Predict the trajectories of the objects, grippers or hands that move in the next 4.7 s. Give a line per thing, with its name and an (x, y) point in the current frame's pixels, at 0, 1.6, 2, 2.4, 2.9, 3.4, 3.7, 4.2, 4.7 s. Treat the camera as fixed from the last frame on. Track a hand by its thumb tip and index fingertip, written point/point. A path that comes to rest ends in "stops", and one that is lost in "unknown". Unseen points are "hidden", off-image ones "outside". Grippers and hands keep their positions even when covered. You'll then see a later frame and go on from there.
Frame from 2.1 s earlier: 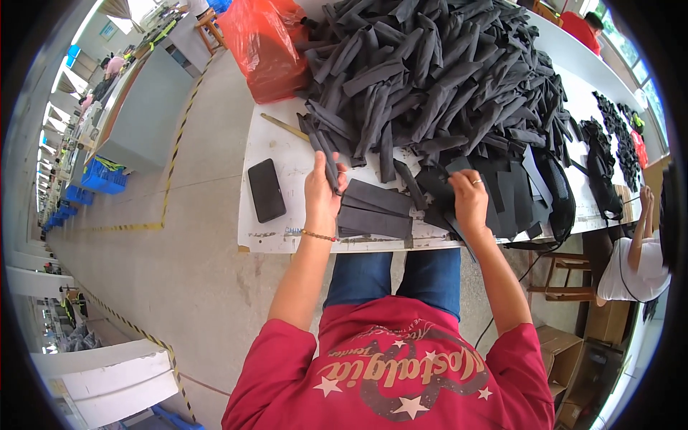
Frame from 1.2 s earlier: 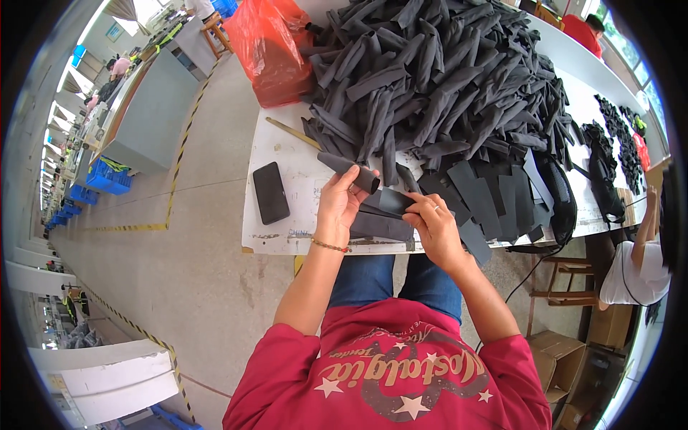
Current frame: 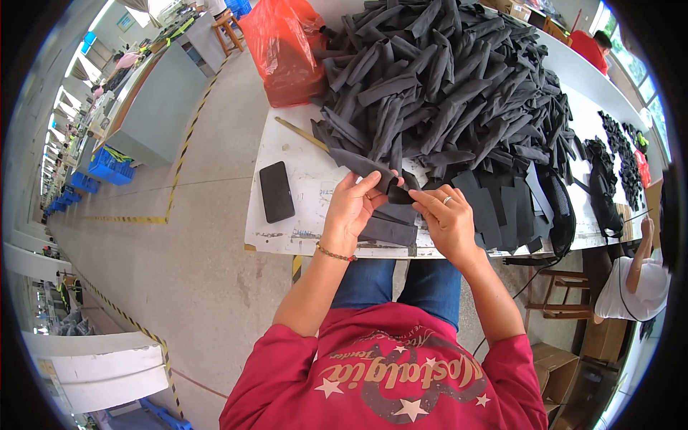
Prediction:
gray fabric sleeve: (362, 169) (352, 191) (364, 192) (362, 195) (363, 196) (363, 205) (368, 216) (375, 211) (390, 211)
flat black insert strip: (402, 196) (394, 214) hidden hidden hidden hidden hidden hidden hidden
left hand: (377, 172)/(380, 168) (381, 192)/(397, 188) (362, 172)/(378, 165) (366, 181)/(381, 176) (361, 182)/(379, 174) (349, 184)/(369, 170) (330, 186)/(339, 178) (343, 182)/(353, 177) (323, 175)/(328, 171)
right hand: (419, 206)/(416, 192) (394, 228)/(396, 215) (403, 225)/(409, 219) (399, 223)/(404, 216) (395, 224)/(401, 215) (400, 207)/(404, 209) (402, 225)/(408, 222) (395, 225)/(399, 214) (419, 211)/(420, 215)

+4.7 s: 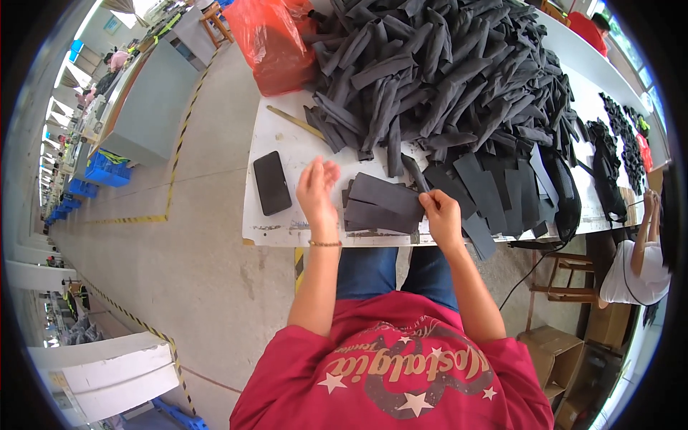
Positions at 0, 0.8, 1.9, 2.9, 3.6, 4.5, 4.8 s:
gray fabric sleeve: (415, 173) (421, 156) (376, 168) (386, 167) (342, 174) (337, 191) (347, 186)
flat black insert strip: hidden (445, 174) (412, 203) (423, 187) (402, 203) (391, 199) (396, 201)
left hand: (318, 163)/(324, 158) (405, 150)/(405, 151) (368, 156)/(371, 151) (381, 162)/(377, 148) (379, 165)/(392, 161) (375, 178)/(390, 168) (365, 169)/(378, 160)
right hand: (421, 196)/(421, 200) (448, 192)/(450, 188) (418, 222)/(422, 195) (420, 203)/(425, 178) (407, 223)/(413, 209) (401, 215)/(401, 207) (406, 216)/(409, 209)

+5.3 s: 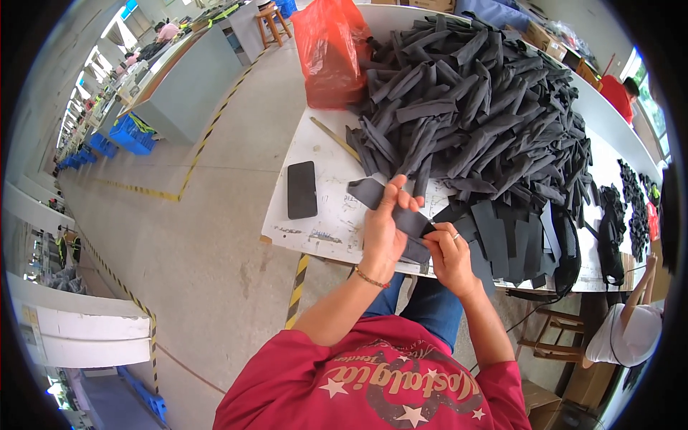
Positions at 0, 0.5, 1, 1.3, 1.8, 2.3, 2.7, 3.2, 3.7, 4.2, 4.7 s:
gray fabric sleeve: (389, 206) (387, 210) (398, 204) (412, 219) (406, 215) (372, 207) (376, 208) (374, 210) (374, 209) (392, 233) (422, 227)
left hand: (389, 185)/(405, 178) (393, 192)/(407, 187) (414, 204)/(425, 210) (417, 224)/(422, 228) (413, 232)/(419, 239) (372, 184)/(386, 183) (378, 192)/(393, 189) (381, 196)/(395, 192) (374, 193)/(388, 185) (351, 193)/(365, 190) (386, 149)/(385, 150)
right hand: (428, 242)/(432, 238) (423, 241)/(426, 236) (452, 224)/(456, 212) (435, 219)/(425, 207) (418, 209)/(422, 187) (397, 251)/(406, 237) (406, 244)/(411, 240) (408, 242)/(411, 238) (408, 231)/(414, 231) (417, 242)/(419, 246) (461, 257)/(471, 252)

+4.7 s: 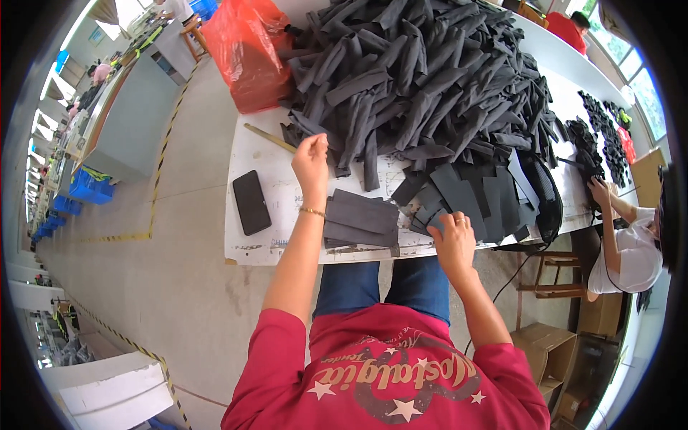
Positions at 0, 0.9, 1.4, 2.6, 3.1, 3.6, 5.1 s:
gray fabric sleeve: (356, 133) (373, 126) (376, 136) (349, 186) (322, 194) (338, 202) (342, 205)
flat black insert strip: (439, 220) (431, 188) (416, 211) (422, 208) (387, 216) (386, 214) hidden
left hand: (324, 137)/(325, 138) (364, 134)/(362, 134) (370, 144)/(367, 145) (362, 179)/(366, 176) (367, 189)/(384, 183) (370, 192)/(386, 185) (316, 173)/(333, 165)
right hand: (432, 229)/(442, 221) (424, 203)/(442, 194) (414, 229)/(421, 217) (401, 212)/(401, 194) (390, 235)/(398, 219) (390, 226)/(393, 221) (386, 229)/(391, 224)

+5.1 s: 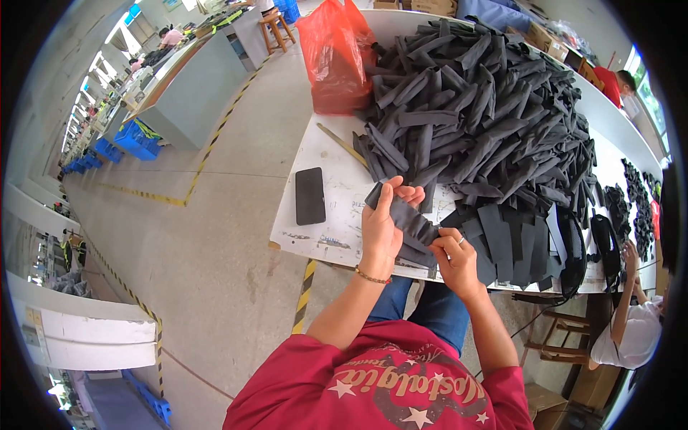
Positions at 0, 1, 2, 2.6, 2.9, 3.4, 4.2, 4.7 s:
gray fabric sleeve: (404, 215) (454, 208) (434, 216) (418, 226) (420, 225) (423, 212) (429, 221) (429, 221)
gray fabric sleeve: (428, 174) (428, 174) (428, 174) (428, 174) (428, 174) (428, 174) (392, 155) (393, 184)
flat black insert strip: hidden hidden hidden hidden hidden hidden (457, 248) (428, 226)
left hand: (386, 183)/(400, 179) (367, 182)/(387, 174) (388, 207)/(389, 217) (392, 236)/(384, 197) (401, 235)/(413, 196) (407, 221)/(413, 200) (383, 165)/(390, 173) (398, 186)/(402, 186)
right hand: (432, 248)/(438, 245) (438, 225)/(442, 223) (431, 233)/(434, 223) (425, 250)/(444, 235) (429, 249)/(444, 227) (448, 233)/(457, 223) (458, 249)/(462, 239) (433, 244)/(442, 227)

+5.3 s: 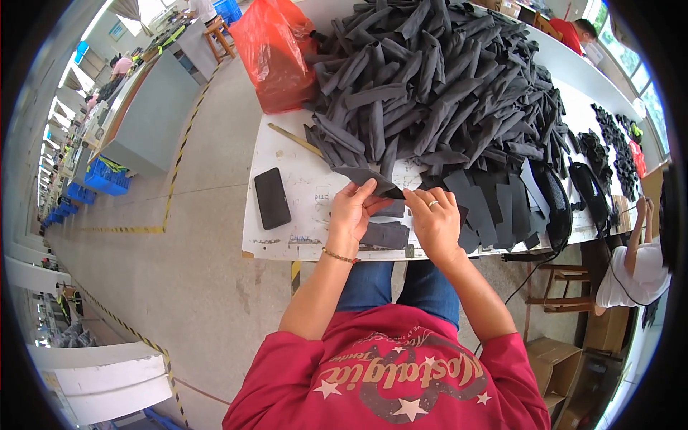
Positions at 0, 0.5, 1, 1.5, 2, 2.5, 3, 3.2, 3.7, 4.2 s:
gray fabric sleeve: (365, 180) (360, 175) (342, 173) (343, 172) (336, 180) (338, 176) (333, 179) (338, 174) (331, 185) (336, 197)
flat black insert strip: (399, 195) (401, 195) (389, 205) (388, 203) (382, 203) (379, 199) (379, 193) (384, 196) (392, 204) (394, 190)
left hand: (373, 180)/(373, 179) (380, 185)/(373, 174) (377, 180)/(385, 172) (374, 178)/(388, 177) (371, 180)/(382, 179) (372, 180)/(383, 180) (347, 165)/(376, 168) (352, 163)/(380, 166) (355, 173)/(358, 168) (352, 176)/(366, 171)
right hand: (411, 204)/(409, 191) (404, 205)/(406, 187) (389, 212)/(394, 190) (389, 219)/(395, 211) (388, 217)/(392, 216) (389, 215)/(393, 215) (387, 208)/(390, 187) (392, 207)/(396, 189) (394, 213)/(389, 195) (374, 203)/(376, 207)

